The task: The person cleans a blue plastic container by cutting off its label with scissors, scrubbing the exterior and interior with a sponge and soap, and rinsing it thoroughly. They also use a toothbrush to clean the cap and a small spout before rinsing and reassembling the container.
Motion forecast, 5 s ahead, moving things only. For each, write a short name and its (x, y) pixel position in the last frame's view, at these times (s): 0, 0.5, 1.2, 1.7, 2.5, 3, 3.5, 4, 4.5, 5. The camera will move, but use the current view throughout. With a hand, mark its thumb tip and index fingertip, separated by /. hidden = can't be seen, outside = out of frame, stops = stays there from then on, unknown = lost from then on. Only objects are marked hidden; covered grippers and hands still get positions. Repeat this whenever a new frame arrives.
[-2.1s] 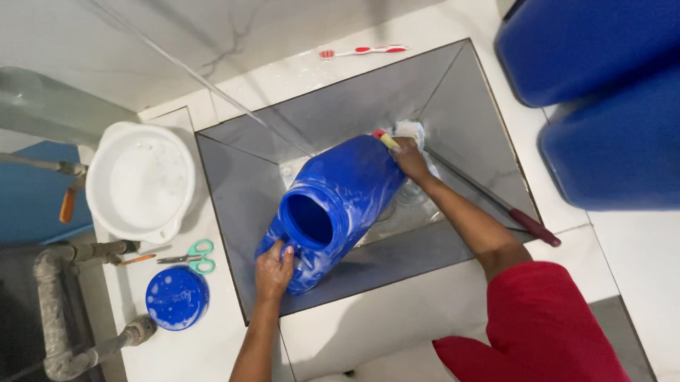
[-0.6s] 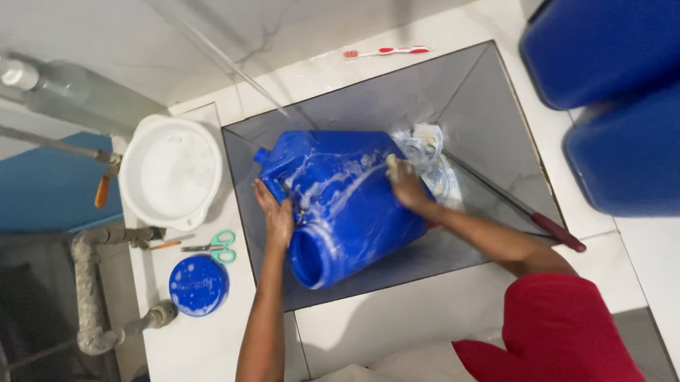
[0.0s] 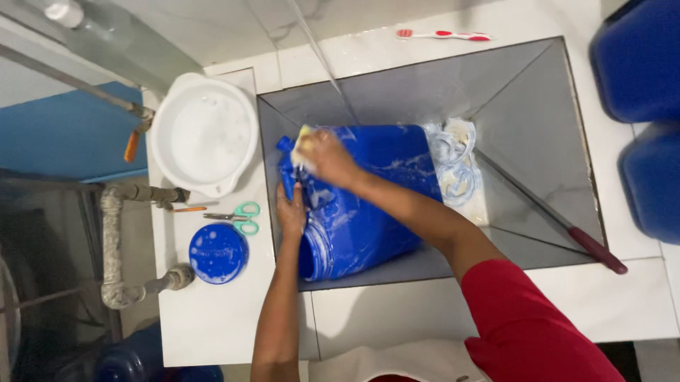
blue plastic jerrycan with red spout: (359, 196) (363, 203) (363, 197) (358, 198) (363, 199) (366, 200) (390, 208) (391, 192) (386, 194) (361, 196)
yellow sponge: (304, 143) (287, 166) (342, 156) (387, 153) (365, 209) (326, 193) (385, 177) (387, 130) (413, 122) (368, 119)
left hand: (298, 189)/(292, 185) (304, 191)/(296, 194) (300, 185)/(296, 183) (301, 186)/(294, 185) (302, 189)/(293, 188) (304, 187)/(301, 185) (358, 199)/(349, 188) (351, 213)/(339, 200) (340, 207)/(328, 200) (297, 181)/(297, 191)
right hand: (312, 164)/(303, 152) (291, 155)/(294, 149) (350, 183)/(349, 163) (390, 181)/(389, 164) (368, 233)/(365, 212) (337, 217)/(325, 206) (397, 203)/(390, 186) (415, 139)/(406, 132) (412, 137)/(408, 137) (374, 137)/(375, 132)

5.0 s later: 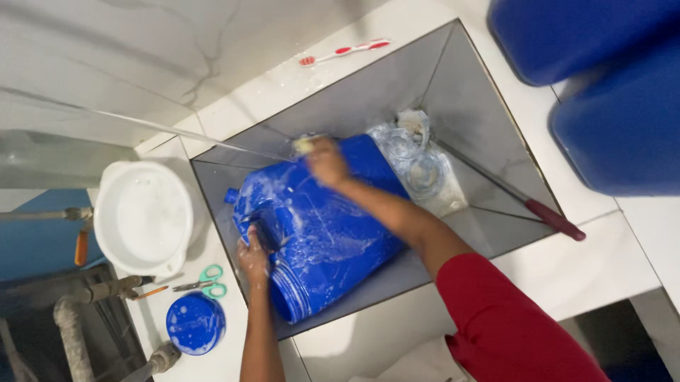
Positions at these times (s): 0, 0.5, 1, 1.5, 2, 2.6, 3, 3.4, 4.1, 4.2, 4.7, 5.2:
blue plastic jerrycan with red spout: (321, 221) (320, 227) (325, 215) (332, 211) (334, 214) (331, 199) (329, 204) (332, 221) (350, 219) (349, 218) (333, 219) (309, 209)
yellow sponge: (305, 145) (334, 152) (269, 199) (267, 192) (314, 217) (302, 189) (319, 131) (366, 133) (402, 145) (403, 146) (218, 181) (152, 223)
left hand: (252, 226)/(257, 234) (254, 229)/(256, 238) (262, 212)/(251, 215) (288, 193)/(271, 184) (276, 189)/(255, 184) (299, 203)/(291, 209) (301, 218)/(289, 211) (305, 251)/(289, 237) (311, 268)/(299, 265) (311, 267)/(299, 263) (286, 241)/(276, 233) (280, 211)/(274, 215)
right hand: (316, 162)/(316, 156) (337, 170)/(340, 161) (291, 217)/(274, 203) (293, 219)/(283, 210) (325, 232)/(298, 206) (314, 192)/(305, 175) (325, 149)/(319, 140) (363, 135)/(357, 129) (404, 145)/(402, 140) (405, 149)/(405, 142) (231, 182)/(223, 174) (255, 136)/(256, 146)

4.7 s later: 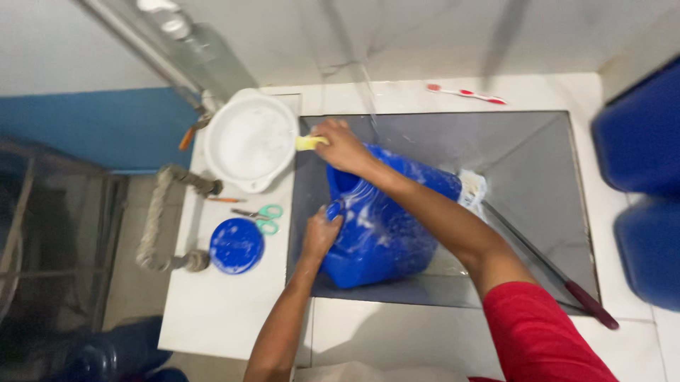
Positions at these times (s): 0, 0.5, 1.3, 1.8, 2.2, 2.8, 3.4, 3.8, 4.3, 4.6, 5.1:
blue plastic jerrycan with red spout: (386, 215) (362, 201) (369, 207) (379, 189) (404, 187) (377, 191) (368, 193) (376, 189) (376, 195) (374, 192) (377, 211)
yellow sponge: (309, 142) (242, 149) stops
red and white toothbrush: (465, 93) (465, 93) (465, 93) (465, 93) (465, 93) (444, 90) (425, 167) (414, 184) (409, 182) (410, 191) (444, 227)
left hand: (338, 217)/(330, 208) (338, 192)/(328, 195) (349, 202)/(342, 197) (367, 158)/(352, 150) (397, 165)/(398, 147) (352, 182)/(344, 177) (356, 182)/(345, 180) (365, 179)/(353, 176) (360, 176)/(348, 174) (361, 172)/(348, 178) (344, 211)/(338, 201)
right hand: (319, 147)/(314, 139) (357, 118)/(353, 127) (354, 108)/(347, 117) (354, 116)/(349, 125) (355, 113)/(351, 122) (426, 84)/(424, 79) (434, 180)/(416, 162) (422, 206)/(400, 176) (410, 196)/(390, 171) (415, 214)/(392, 186) (459, 245)/(444, 225)

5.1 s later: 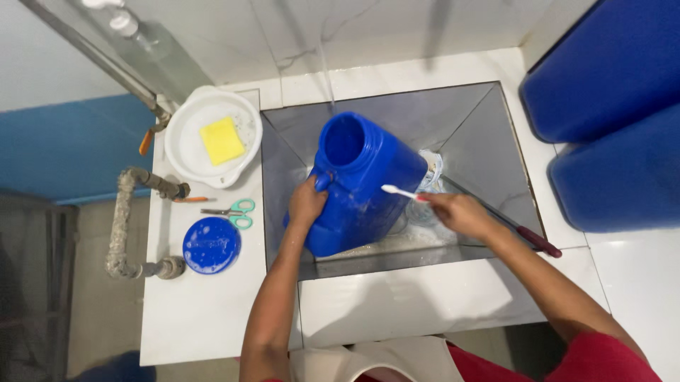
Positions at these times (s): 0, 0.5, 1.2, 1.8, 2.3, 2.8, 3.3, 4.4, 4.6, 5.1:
blue plastic jerrycan with red spout: (358, 186) (296, 199) (264, 213) (263, 218) (254, 217) (265, 219) (246, 218) (274, 210) (256, 211) (237, 223)
red and white toothbrush: (421, 197) (464, 134) (427, 170) (439, 161) (436, 175) (452, 178) (442, 166) (441, 161) (429, 149) (406, 147)
left hand: (326, 189)/(319, 180) (217, 233)/(210, 223) (145, 258)/(149, 270) (139, 254)/(147, 260) (124, 252)/(127, 245) (145, 254)/(143, 251) (143, 256)/(142, 257) (165, 249)/(157, 245) (151, 253)/(149, 253) (147, 261)/(143, 261)
right hand: (436, 208)/(422, 191) (463, 147)/(456, 132) (448, 177)/(426, 151) (452, 177)/(430, 152) (454, 184)/(434, 160) (459, 179)/(437, 165) (451, 169)/(428, 157) (441, 175)/(428, 168) (452, 160)/(424, 148) (421, 148)/(411, 142)

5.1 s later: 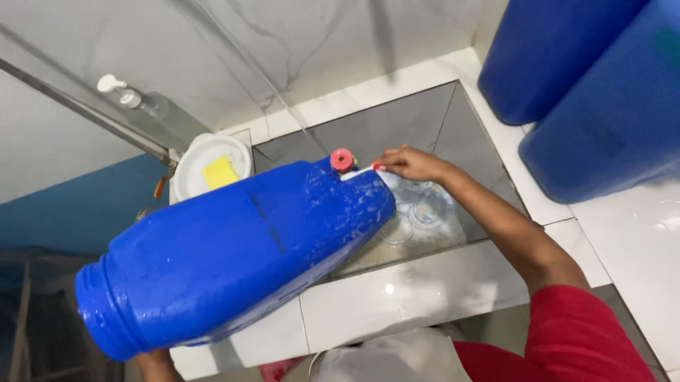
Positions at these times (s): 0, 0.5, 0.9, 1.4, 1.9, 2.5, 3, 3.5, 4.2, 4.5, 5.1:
blue plastic jerrycan with red spout: (237, 255) (274, 242) (321, 217) (341, 218) (339, 204) (346, 197) (362, 175) (355, 169) (342, 189) (331, 207) (344, 186)
red and white toothbrush: (374, 168) (340, 103) (345, 105) stops
left hand: (156, 292)/(154, 292) (218, 295)/(213, 292) (289, 236)/(288, 232) (320, 219)/(315, 223) (322, 210)/(317, 214) (326, 194)/(317, 186) (348, 162)/(338, 142) (334, 151)/(336, 139) (313, 185)/(309, 179) (297, 207)/(293, 209) (327, 163)/(317, 155)
right hand: (389, 167)/(381, 163) (343, 107)/(344, 101) (302, 131)/(303, 138) (307, 141)/(308, 151) (308, 133)/(305, 141) (304, 135)/(303, 143) (307, 131)/(305, 140) (311, 134)/(311, 142) (314, 132)/(314, 140) (317, 134)/(316, 144) (305, 136)/(298, 142)

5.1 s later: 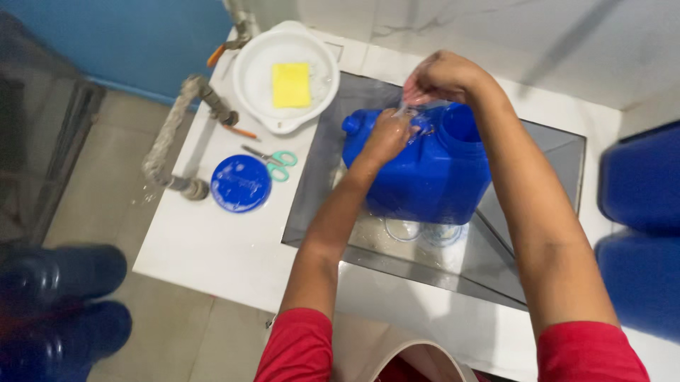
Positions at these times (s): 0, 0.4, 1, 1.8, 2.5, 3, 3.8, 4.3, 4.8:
blue plastic jerrycan with red spout: (422, 164) (434, 169) (430, 196) (360, 98) (345, 121) (331, 105) (322, 111) (344, 97) (358, 116)
left hand: (420, 130)/(414, 115) (438, 138)/(440, 122) (387, 168)/(391, 170) (262, 190)/(296, 191) (213, 214)/(246, 208) (219, 210)/(241, 208) (203, 217)/(220, 212) (223, 209)/(241, 207) (248, 214)/(261, 207)
right hand: (425, 88)/(412, 90) (430, 76)/(417, 83) (410, 162)/(413, 130) outside outside outside outside outside outside

